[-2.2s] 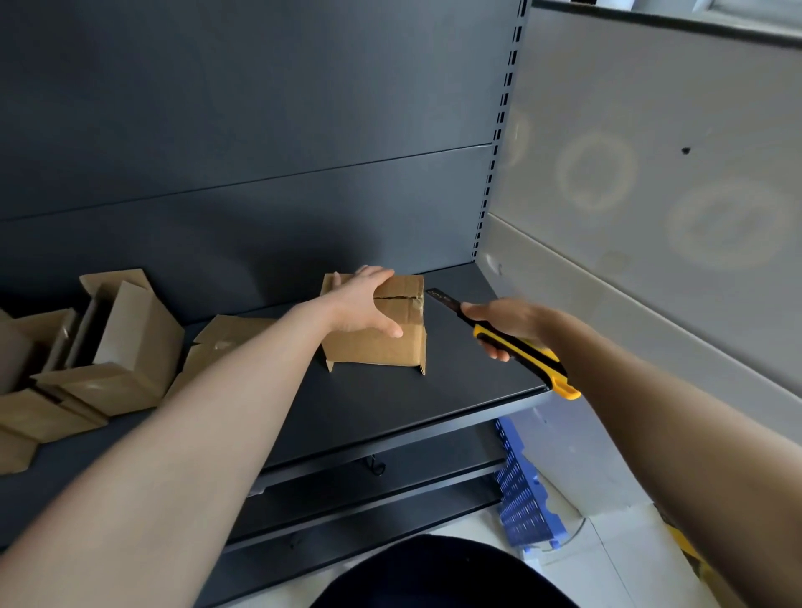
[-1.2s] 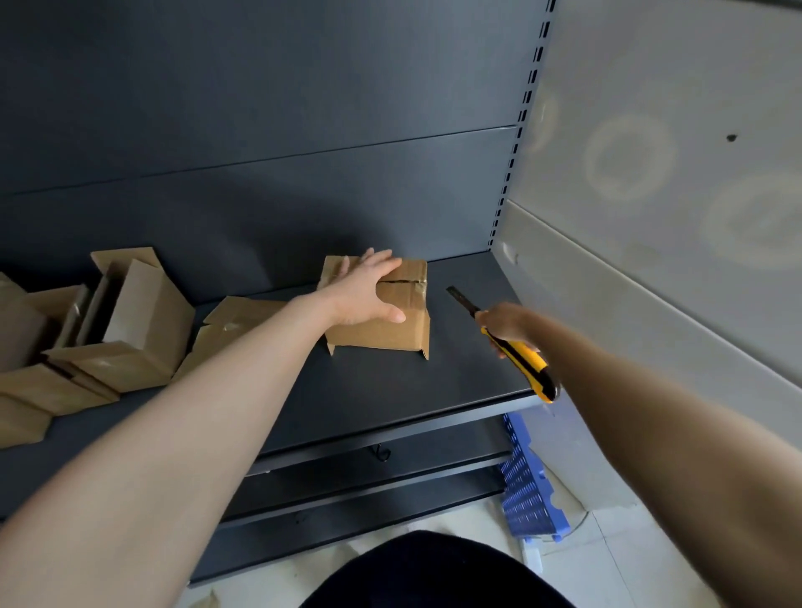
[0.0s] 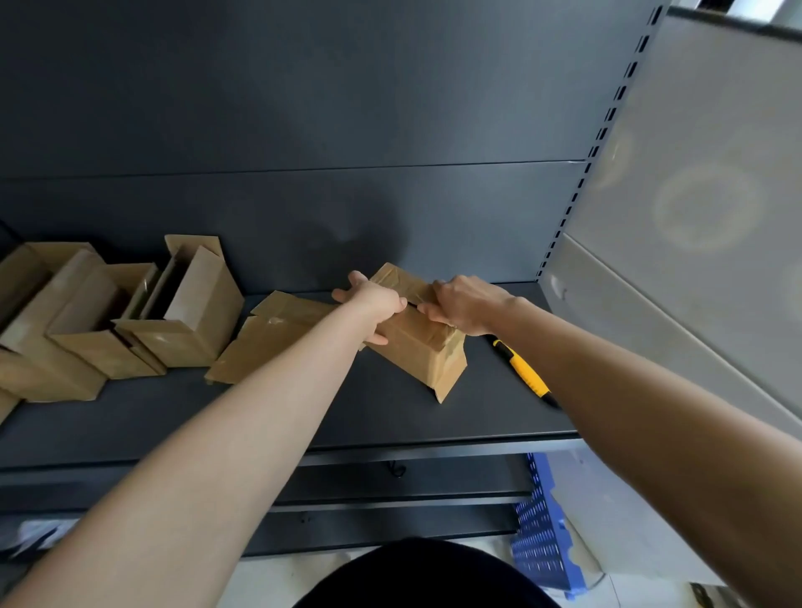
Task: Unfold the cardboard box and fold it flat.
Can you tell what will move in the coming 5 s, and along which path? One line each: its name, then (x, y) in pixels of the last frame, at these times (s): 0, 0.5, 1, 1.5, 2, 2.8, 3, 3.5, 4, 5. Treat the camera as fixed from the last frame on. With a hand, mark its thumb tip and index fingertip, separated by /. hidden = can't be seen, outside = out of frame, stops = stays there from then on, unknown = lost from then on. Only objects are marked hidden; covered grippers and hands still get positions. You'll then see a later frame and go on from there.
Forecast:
small brown cardboard box: (417, 332) (418, 335) (409, 333) (406, 349) (399, 357) (404, 353) (405, 345) (393, 354) (386, 356) (375, 351)
left hand: (405, 303)/(367, 285) (406, 300)/(373, 287) (365, 308)/(369, 297) (349, 292)/(354, 293) (352, 290)/(347, 300) (366, 278)/(354, 267) (367, 301)/(369, 294) (374, 290)/(382, 297) (358, 286)/(361, 295) (345, 371)/(361, 338)
right hand: (418, 301)/(447, 307) (414, 291)/(440, 311) (410, 301)/(439, 314) (400, 343)/(422, 307) (404, 353)/(418, 318) (401, 325)/(420, 302) (405, 315)/(430, 302) (438, 299)/(440, 308) (447, 298)/(441, 299) (395, 296)/(429, 291)

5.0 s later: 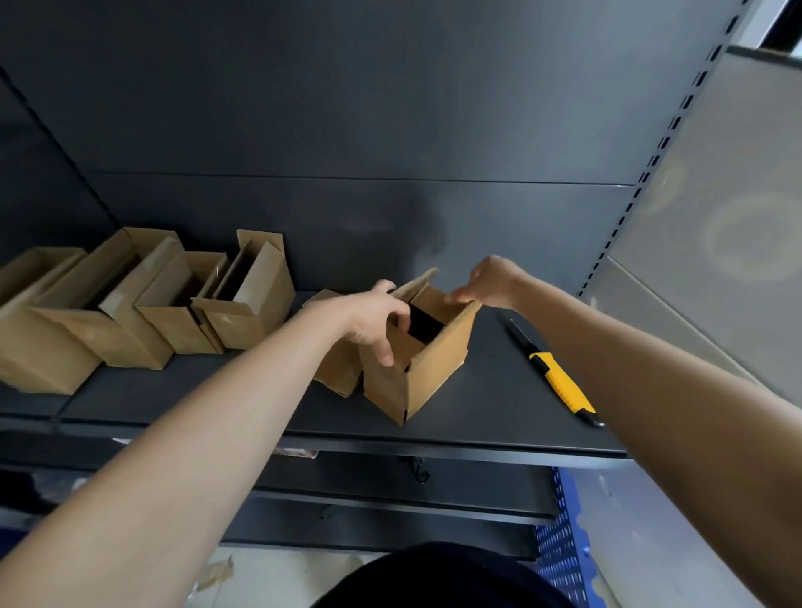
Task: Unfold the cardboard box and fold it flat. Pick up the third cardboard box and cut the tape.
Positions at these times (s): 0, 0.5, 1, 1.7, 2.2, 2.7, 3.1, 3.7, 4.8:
small brown cardboard box: (419, 347) (430, 339) (432, 330) (429, 311) (468, 288) (457, 282) (394, 303) (330, 331) (319, 328)
brown cardboard box with long flaps: (248, 293) (248, 293) (248, 293) (248, 293) (248, 293) (248, 293) (248, 293) (248, 293) (237, 229)
left hand: (392, 362)/(408, 334) (401, 347)/(399, 329) (385, 316)/(397, 317) (395, 303)/(392, 297) (399, 290)/(420, 266) (412, 292)/(396, 289) (351, 321)/(330, 328) (276, 319)/(284, 310) (188, 222)/(185, 217)
right hand: (441, 298)/(473, 297) (452, 316)/(473, 286) (497, 285)/(491, 288) (511, 284)/(508, 274) (515, 235)/(520, 261) (513, 268)/(522, 269) (427, 306)/(428, 305) (353, 314)/(368, 323) (312, 239)/(333, 259)

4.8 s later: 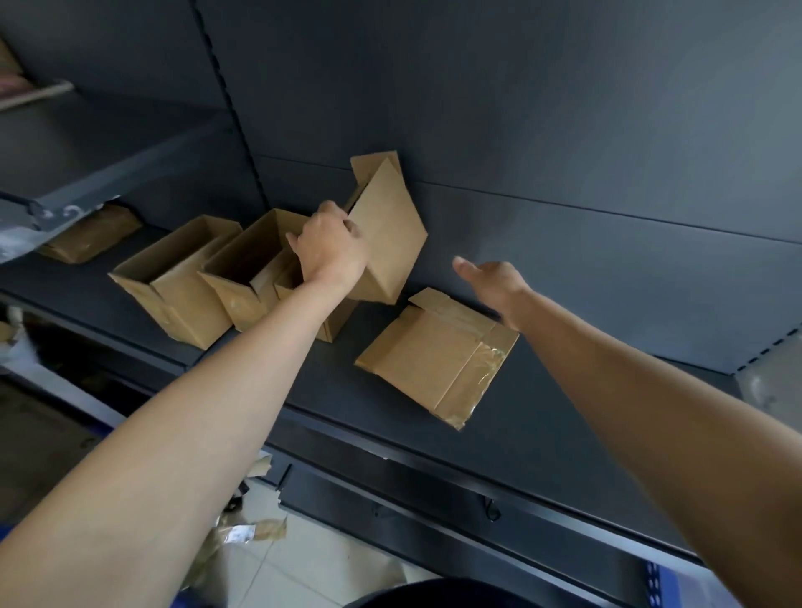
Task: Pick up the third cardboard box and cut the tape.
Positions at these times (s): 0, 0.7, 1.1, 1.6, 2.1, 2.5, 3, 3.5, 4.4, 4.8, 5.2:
yellow and black utility knife: (720, 475) (720, 475) (720, 475) (720, 475) (760, 466) (773, 423) (702, 400) (734, 415) outside outside (734, 462)
brown cardboard box with long flaps: (380, 232) (616, 334) (599, 412) (598, 410) (599, 409) (598, 410) (598, 420) (597, 428) (597, 429) (591, 432) (591, 433)
left hand: (345, 222)/(342, 216) (559, 324)/(528, 297) (584, 413)/(599, 334) (590, 414)/(591, 340) (582, 415)/(587, 331) (586, 416)/(585, 329) (580, 424)/(595, 349) (572, 430)/(589, 360) (563, 432)/(585, 364) (540, 395)/(606, 363) (616, 380)/(562, 331)
right hand: (454, 255)/(465, 277) (636, 322)/(684, 293) (600, 428)/(613, 337) (701, 428)/(703, 428) (712, 429)/(709, 423) (670, 371)/(683, 396) (655, 388)/(666, 401) (670, 396)/(682, 416) (773, 454)/(784, 465) (750, 422)/(761, 448) (665, 397)/(649, 422)

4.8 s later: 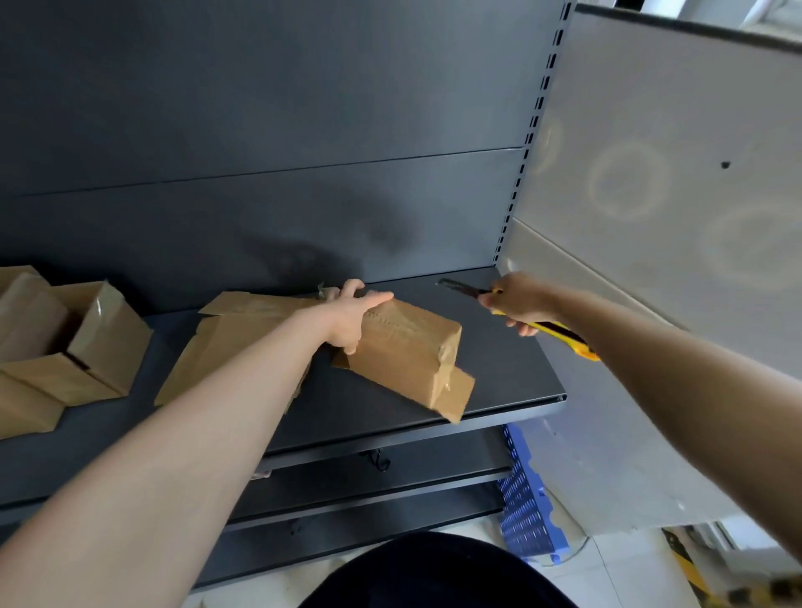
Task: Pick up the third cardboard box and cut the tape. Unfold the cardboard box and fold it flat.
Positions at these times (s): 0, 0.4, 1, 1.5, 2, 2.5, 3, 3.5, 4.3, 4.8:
yellow and black utility knife: (526, 316) (466, 328) (458, 302) (454, 289) (464, 293) (513, 325) (496, 332) (499, 337) (502, 360) (467, 359)
brown cardboard box with long flaps: (403, 355) (401, 355) (382, 339) (380, 341) (383, 343) (380, 338) (382, 340) (383, 342) (385, 345) (377, 345)
left hand: (345, 345)/(389, 293) (392, 305)/(343, 282) (377, 358)/(359, 287) (368, 364)/(367, 294) (364, 369)/(370, 299) (376, 365)/(367, 286) (390, 359)/(376, 291) (390, 360)/(378, 294) (379, 367)/(386, 296) (373, 321)/(353, 281)
right hand: (484, 294)/(497, 309) (429, 302)/(429, 326) (431, 297)/(447, 314) (413, 300)/(417, 297) (432, 302)/(436, 299) (475, 293)/(497, 322) (460, 305)/(476, 332) (454, 310)/(473, 336) (473, 330)/(467, 334) (378, 304)/(388, 297)

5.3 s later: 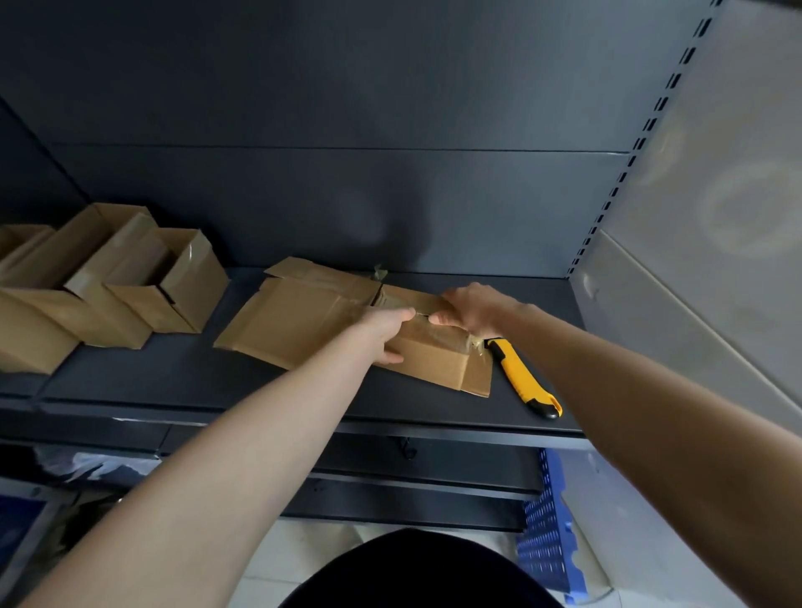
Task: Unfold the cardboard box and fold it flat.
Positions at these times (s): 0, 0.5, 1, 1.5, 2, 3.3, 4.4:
brown cardboard box with long flaps: (430, 341) (433, 342) (436, 334) (439, 343) (446, 365) (437, 358) (412, 318)
left hand: (416, 310)/(390, 317) (417, 307)/(371, 302) (400, 314)/(398, 304) (392, 315)/(385, 300) (402, 321)/(400, 302) (406, 326)/(391, 289) (419, 341)/(416, 299)
right hand: (428, 314)/(444, 312) (430, 300)/(445, 311) (458, 294)/(455, 300) (429, 313)/(427, 287) (431, 300)/(433, 306) (440, 269)/(437, 273) (471, 229)/(463, 216)

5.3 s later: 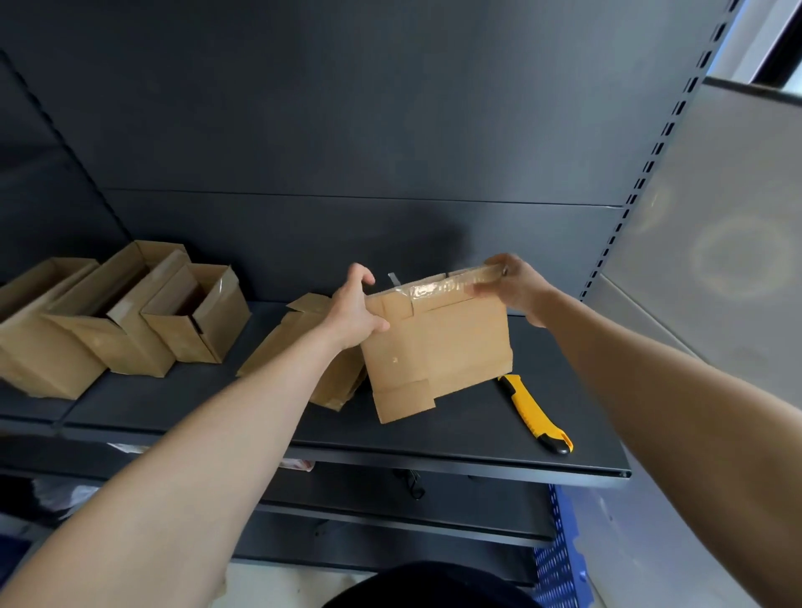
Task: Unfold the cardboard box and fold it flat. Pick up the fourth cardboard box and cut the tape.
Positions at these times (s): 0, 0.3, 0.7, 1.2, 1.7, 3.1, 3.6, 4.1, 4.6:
brown cardboard box with long flaps: (437, 342) (433, 336) (439, 325) (390, 321) (320, 345) (312, 344) stops
short brown cardboard box: (200, 313) (200, 313) (200, 313) (200, 313) (200, 313) (212, 246) (420, 299) (456, 374) (434, 369)
left hand: (389, 323)/(375, 285) (358, 300)/(321, 270) (372, 317)/(328, 313) (365, 332)/(351, 323) (298, 324)/(284, 307) (164, 246)/(171, 238) (376, 296)/(349, 261) (430, 382)/(440, 317) (420, 387)/(418, 318)
right hand: (464, 286)/(484, 268) (482, 286)/(486, 276) (504, 273)/(503, 278) (467, 319)/(466, 316) (362, 356)/(361, 358) (265, 249)/(287, 278) (412, 283)/(435, 274) (453, 325)/(469, 311) (503, 404)/(517, 375)

